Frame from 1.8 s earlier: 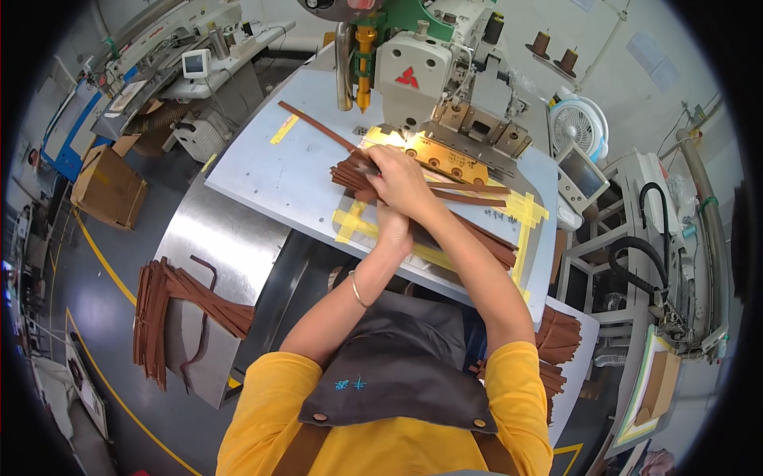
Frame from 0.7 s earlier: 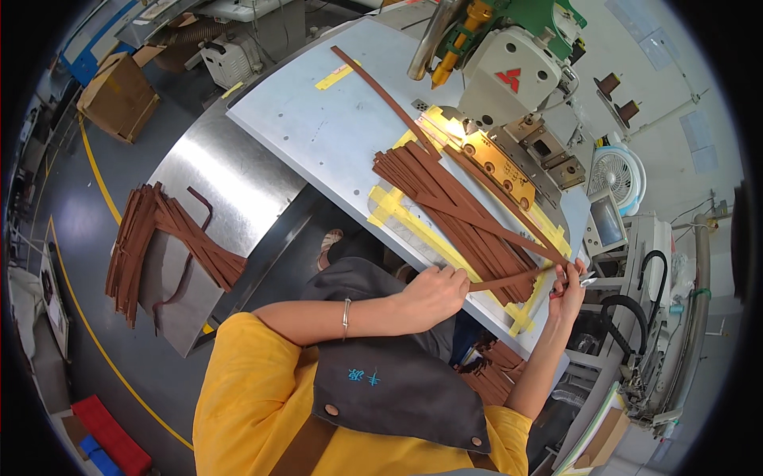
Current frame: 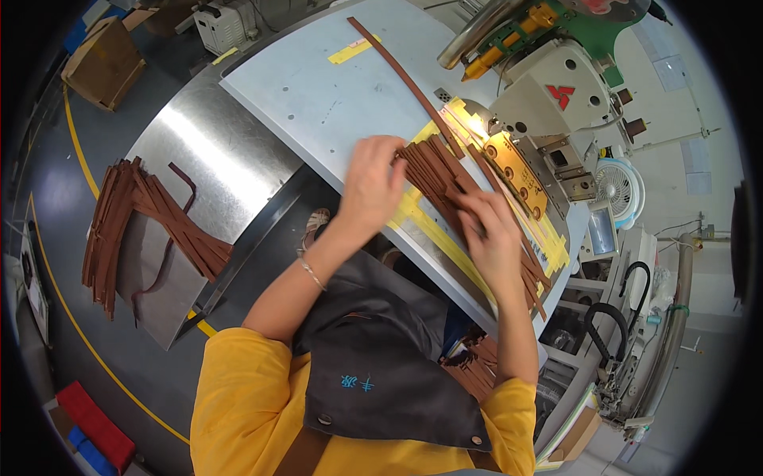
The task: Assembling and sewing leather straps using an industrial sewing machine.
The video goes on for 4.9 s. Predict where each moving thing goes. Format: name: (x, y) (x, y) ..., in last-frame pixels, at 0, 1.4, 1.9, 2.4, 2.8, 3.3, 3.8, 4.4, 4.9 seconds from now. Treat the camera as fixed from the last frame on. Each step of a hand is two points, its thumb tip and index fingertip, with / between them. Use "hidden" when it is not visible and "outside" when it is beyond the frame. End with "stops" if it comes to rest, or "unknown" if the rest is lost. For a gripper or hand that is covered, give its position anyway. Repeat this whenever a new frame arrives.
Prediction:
metal thread snips: (465, 212) (445, 172) (445, 169) (445, 168) (429, 161) (433, 161) (433, 161) (434, 159) (457, 163)
left hand: (403, 167)/(404, 145) (396, 153)/(407, 143) (396, 152)/(407, 143) (396, 152)/(405, 144) (399, 152)/(409, 142) (390, 156)/(392, 145) (392, 155)/(394, 148) (394, 157)/(394, 151) (398, 150)/(395, 147)
right hand: (462, 216)/(469, 198) (428, 170)/(437, 159) (430, 168)/(436, 159) (430, 167)/(434, 158) (427, 170)/(430, 154) (420, 173)/(433, 159) stops

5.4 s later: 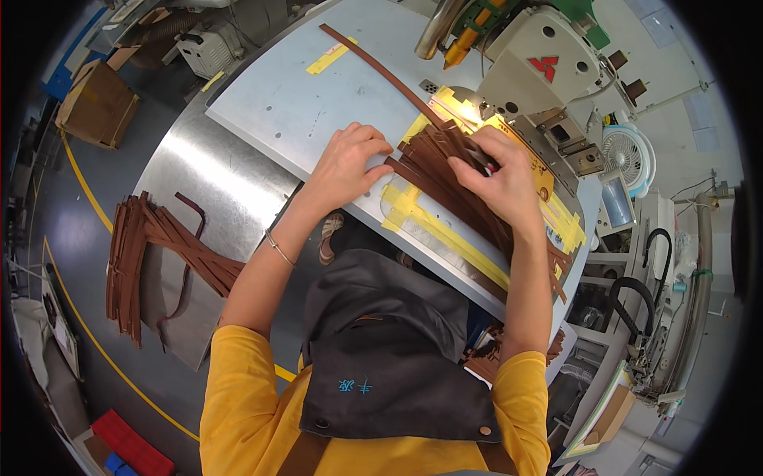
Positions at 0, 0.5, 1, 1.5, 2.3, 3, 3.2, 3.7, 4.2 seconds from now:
metal thread snips: (479, 158) (545, 218) (582, 262) (603, 291) (473, 184) (477, 179) (473, 179) (459, 189) (456, 189)
bunch of brown leather straps: (495, 190) (516, 189) (593, 151) (518, 206) hidden hidden hidden hidden hidden
left hand: (386, 165)/(387, 152) (407, 162)/(411, 134) (401, 165)/(402, 137) (411, 155)/(416, 140) (400, 155)/(403, 142) (403, 161)/(408, 145) (402, 159)/(407, 146) (408, 148)/(411, 144) (404, 154)/(407, 143)
right hand: (456, 164)/(467, 145) (481, 150)/(495, 138) (678, 238)/(675, 220) (590, 270)/(593, 267) (468, 190)/(474, 174) (467, 183)/(476, 155) (469, 186)/(473, 146) (466, 189)/(456, 166) (454, 192)/(457, 173)

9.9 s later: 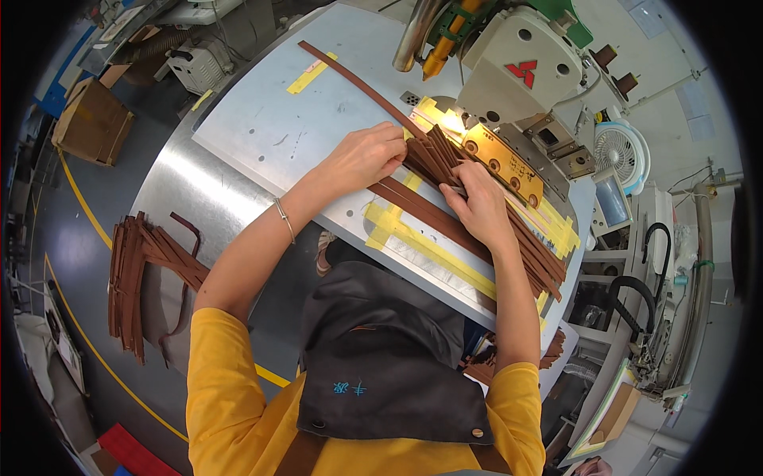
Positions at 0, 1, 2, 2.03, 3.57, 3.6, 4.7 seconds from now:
bunch of brown leather straps: hidden (480, 200) (485, 208) (484, 209) (478, 218) (478, 218) (573, 325)
left hand: (397, 160)/(395, 158) (418, 156)/(402, 141) (394, 156)/(389, 153) (392, 159)/(388, 155) (442, 218)/(451, 185) (443, 219)/(451, 184) (517, 286)/(547, 269)

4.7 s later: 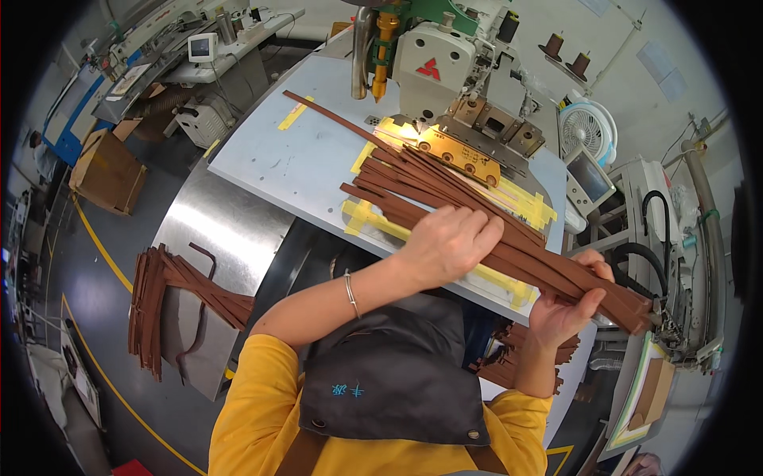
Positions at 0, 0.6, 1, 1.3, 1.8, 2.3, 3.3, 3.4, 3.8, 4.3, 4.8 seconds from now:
metal thread snips: hidden hidden (456, 222) (453, 224) (449, 225) (516, 249) (561, 241) (565, 241) (565, 227) (566, 220) (546, 220)
single brown leather strap: (345, 123) (345, 123) (345, 123) (336, 138) (336, 127) stops
single brown leather strap: hidden hidden hidden hidden hidden (451, 206) (474, 187) (484, 186) (482, 181) (474, 174) (483, 167)
pile of brown leather straps: (432, 196) (446, 206) (439, 212) (432, 210) (435, 215) (447, 229) stops
left hand: (474, 243)/(494, 219) (424, 236)/(433, 185) (410, 217)/(417, 184) (352, 145)/(353, 138) (342, 139)/(347, 121) (379, 199)/(381, 159) (388, 155)/(391, 149) (392, 154)/(394, 147) (415, 177)/(411, 156) stops
right hand: (598, 291)/(594, 267) (494, 229)/(505, 216) (451, 220)/(468, 197) (450, 222)/(459, 196) (454, 222)/(460, 198) (515, 242)/(514, 235) (543, 234)/(539, 233) (553, 237)/(549, 237) (551, 227)/(547, 229) (549, 221)/(546, 224) (539, 221)/(539, 215)

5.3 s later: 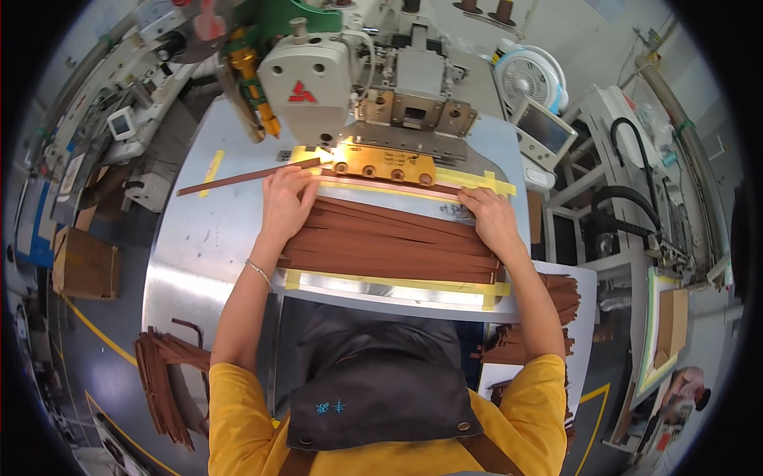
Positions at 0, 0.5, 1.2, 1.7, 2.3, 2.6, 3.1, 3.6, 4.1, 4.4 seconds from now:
metal thread snips: (467, 223) (420, 258) (359, 238) (342, 230) (340, 232) (339, 232) (387, 248) (413, 259) (405, 237) (409, 239)
single brown leather strap: (248, 176) (244, 187) (216, 175) (217, 168) (214, 168) (213, 170) (221, 189) (236, 197) (236, 184) (238, 183)
single brown leather strap: (393, 183) (408, 195) stops
pile of brown leather straps: (389, 242) (380, 237) (339, 219) (328, 215) (324, 216) (326, 217) (358, 231) (381, 241) (371, 222) (376, 223)
left hand: (314, 187)/(309, 173) (269, 178)/(266, 173) (228, 175)/(229, 171) (221, 175)/(223, 165) (220, 175)/(221, 166) (220, 177)/(221, 167) (225, 190)/(226, 186) (325, 166)/(329, 161) (314, 169)/(312, 169) (312, 170)/(312, 170)
right hand: (479, 209)/(463, 195) (414, 263)/(416, 217) (349, 258)/(361, 195) (332, 253)/(344, 193) (332, 253)/(344, 193) (333, 253)/(344, 198) (379, 270)/(385, 211) (403, 279)/(408, 220) (397, 261)/(401, 204) (397, 261)/(400, 203)

